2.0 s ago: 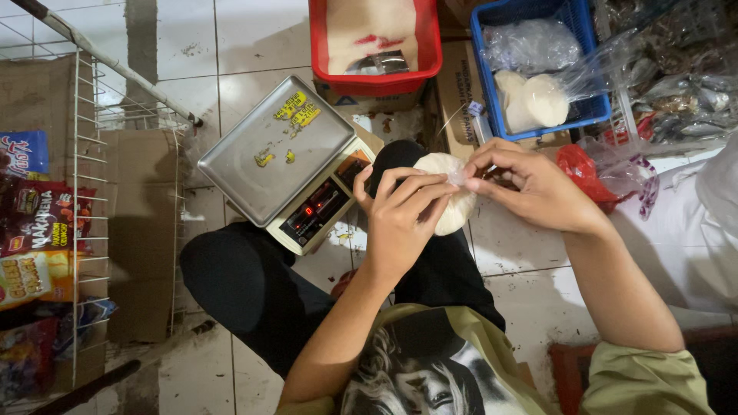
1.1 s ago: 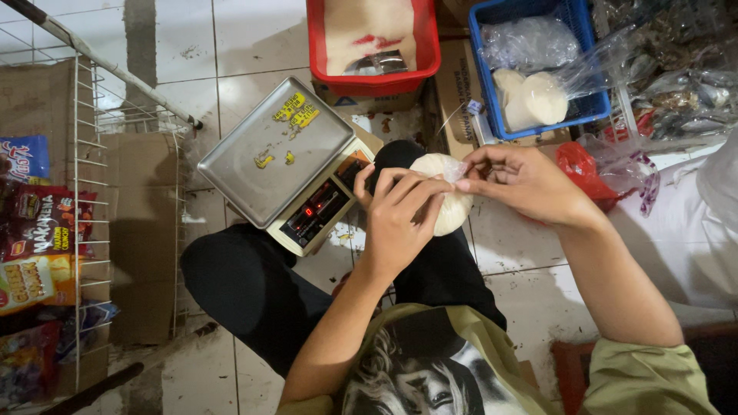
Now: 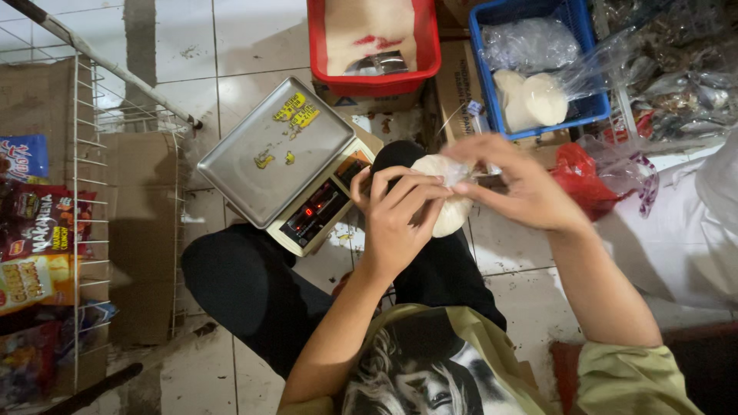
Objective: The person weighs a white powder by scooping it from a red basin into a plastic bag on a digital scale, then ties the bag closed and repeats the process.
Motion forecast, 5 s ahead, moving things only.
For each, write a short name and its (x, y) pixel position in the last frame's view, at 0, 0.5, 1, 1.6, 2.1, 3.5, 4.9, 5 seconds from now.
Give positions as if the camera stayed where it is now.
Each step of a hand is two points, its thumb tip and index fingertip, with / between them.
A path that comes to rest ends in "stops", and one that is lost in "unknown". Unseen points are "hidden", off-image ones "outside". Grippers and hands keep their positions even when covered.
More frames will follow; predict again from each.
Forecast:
tied bag of white powder: (445, 197) (446, 200) (449, 202) (450, 201) (450, 201) (438, 185) (466, 147) (469, 143)
left hand: (446, 195)/(445, 196) (445, 197)/(443, 194) (450, 204)/(450, 201) (451, 201)/(451, 197) (458, 196)/(440, 191) (429, 175)/(430, 162) (461, 166)/(440, 138) (463, 170)/(454, 129)
right hand: (466, 192)/(458, 162) (463, 176)/(459, 165) (474, 184)/(458, 177) (467, 194)/(454, 167) (474, 187)/(458, 171) (449, 237)/(484, 133) (489, 169)/(494, 167) (491, 167)/(495, 161)

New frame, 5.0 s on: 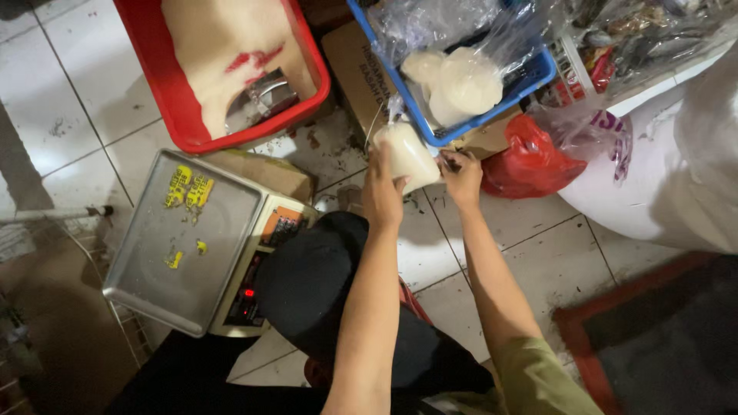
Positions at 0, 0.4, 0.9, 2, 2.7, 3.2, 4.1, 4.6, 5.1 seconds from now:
tied bag of white powder: (407, 156) (409, 151) (408, 155) (398, 155) (361, 201) stops
clear plastic bag: hidden hidden (448, 167) (481, 171) (427, 216) (350, 240) (245, 227) (213, 238) (271, 188)
left hand: (411, 181)/(385, 139) (411, 188)/(397, 138) (416, 191)/(400, 146) (440, 185)/(422, 134) (381, 215)/(395, 203) (257, 237)/(278, 203) (122, 281)/(119, 253) (95, 307)/(79, 278) (169, 256)/(75, 256)
right hand: (442, 160)/(445, 151) (444, 163)/(454, 156) (451, 160)/(456, 158) (528, 148)/(506, 152) (466, 213)/(462, 207) (426, 221)/(416, 170) (326, 143)/(324, 153) (309, 149)/(312, 152) (286, 192)/(282, 182)

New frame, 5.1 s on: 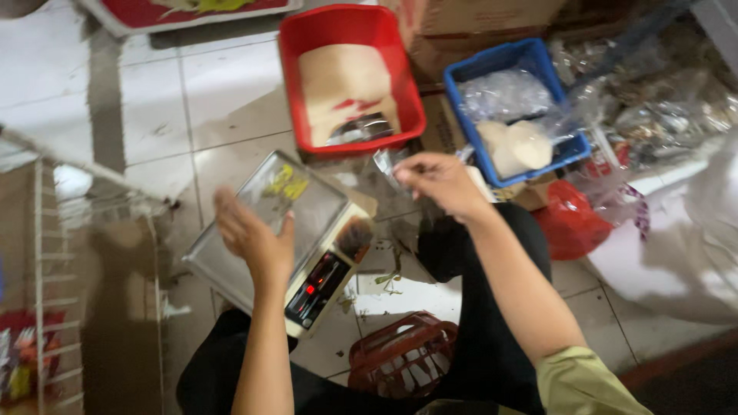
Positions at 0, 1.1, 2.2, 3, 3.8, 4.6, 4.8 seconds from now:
clear plastic bag: (390, 173) (348, 244) (344, 247) (347, 251) (321, 233) (324, 229) (324, 225)
left hand: (290, 213)/(234, 190) (331, 214)/(328, 206) (334, 214)/(335, 205) (313, 201)/(326, 202) (292, 214)/(292, 204) (297, 206)/(288, 186) (306, 207)/(291, 184)
right hand: (402, 177)/(398, 172) (360, 219)/(365, 222) (355, 209)/(353, 207) (331, 217)/(336, 215) (323, 199)/(312, 187) (329, 221)/(324, 214) (330, 214)/(329, 208)

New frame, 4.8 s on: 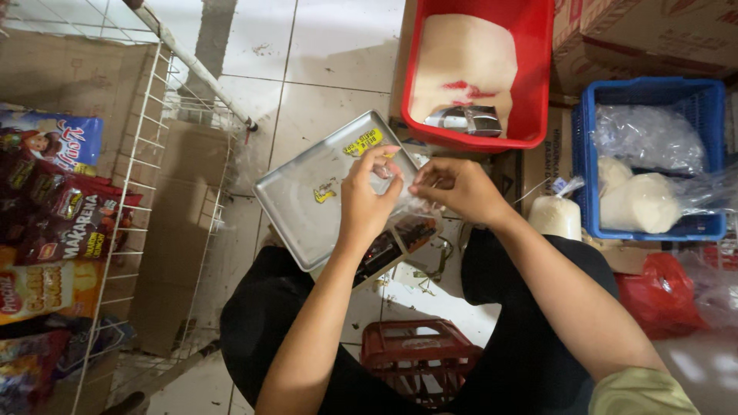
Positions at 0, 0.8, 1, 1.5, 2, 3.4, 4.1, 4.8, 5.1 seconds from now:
clear plastic bag: (407, 202) (397, 179) (396, 182) (400, 177) (399, 184) (399, 160) (404, 160) (397, 169) (397, 170)
metal scoop: (465, 120) (465, 120) (465, 120) (465, 120) (461, 132) (476, 70) (483, 80) (444, 128) (444, 127)
left hand: (397, 177)/(393, 148) (383, 171)/(371, 147) (358, 175)/(368, 147) (364, 179)/(383, 159) (378, 174)/(384, 149) (395, 169)/(383, 135) (399, 171)/(387, 134) (395, 187)/(393, 147) (393, 189)/(390, 147)
right hand: (416, 193)/(416, 185) (416, 181)/(421, 169) (429, 172)/(430, 166) (432, 161)/(425, 151) (474, 126)/(473, 119) (479, 91)/(474, 88) (498, 114)/(482, 96) (464, 125)/(463, 125) (470, 121)/(465, 126)

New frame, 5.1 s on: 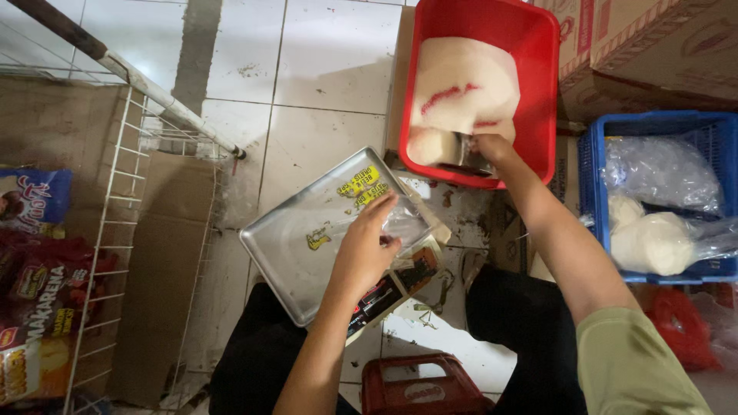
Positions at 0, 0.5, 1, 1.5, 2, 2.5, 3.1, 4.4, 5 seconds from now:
clear plastic bag: (402, 221) (398, 223) (401, 221) (405, 222) (404, 231) (410, 237) (394, 251) (388, 223) (390, 218)
metal scoop: (444, 150) (464, 141) (474, 139) (457, 188) (433, 203) (418, 214) (394, 217) (437, 184) (488, 133)
left hand: (399, 241)/(394, 196) (390, 239)/(385, 195) (395, 238)/(390, 188) (406, 241)/(397, 190) (415, 239)/(399, 184) (413, 241)/(406, 193) (390, 244)/(380, 191) (388, 238)/(375, 188) (394, 234)/(383, 186)
right hand: (471, 144)/(466, 149) (492, 135)/(487, 137) (509, 137)/(503, 135) (495, 181)/(487, 179) (470, 188)/(470, 181) (432, 200)/(436, 193) (404, 210)/(410, 207) (465, 174)/(471, 167) (488, 145)/(494, 136)

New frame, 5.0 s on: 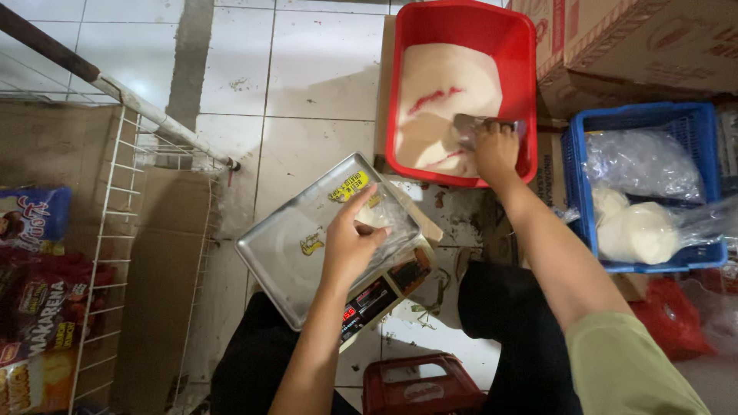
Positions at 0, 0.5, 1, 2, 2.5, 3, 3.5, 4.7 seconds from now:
clear plastic bag: (383, 217) (382, 212) (380, 215) (380, 215) (383, 235) (378, 229) (377, 219) (381, 219)
metal scoop: (477, 130) (430, 153) (434, 152) (436, 168) (394, 202) (396, 186) (455, 137) (473, 149)
left hand: (387, 232)/(374, 185) (389, 228)/(372, 182) (383, 231)/(365, 181) (383, 233)/(368, 182) (385, 238)/(370, 185) (378, 236)/(359, 184) (379, 237)/(363, 186) (383, 234)/(372, 186)
right hand: (478, 142)/(483, 133) (449, 150)/(450, 148) (458, 147)/(453, 151) (473, 158)/(469, 162) (424, 190)/(421, 183) (413, 214)/(402, 199) (488, 130)/(489, 126) (480, 148)/(493, 138)

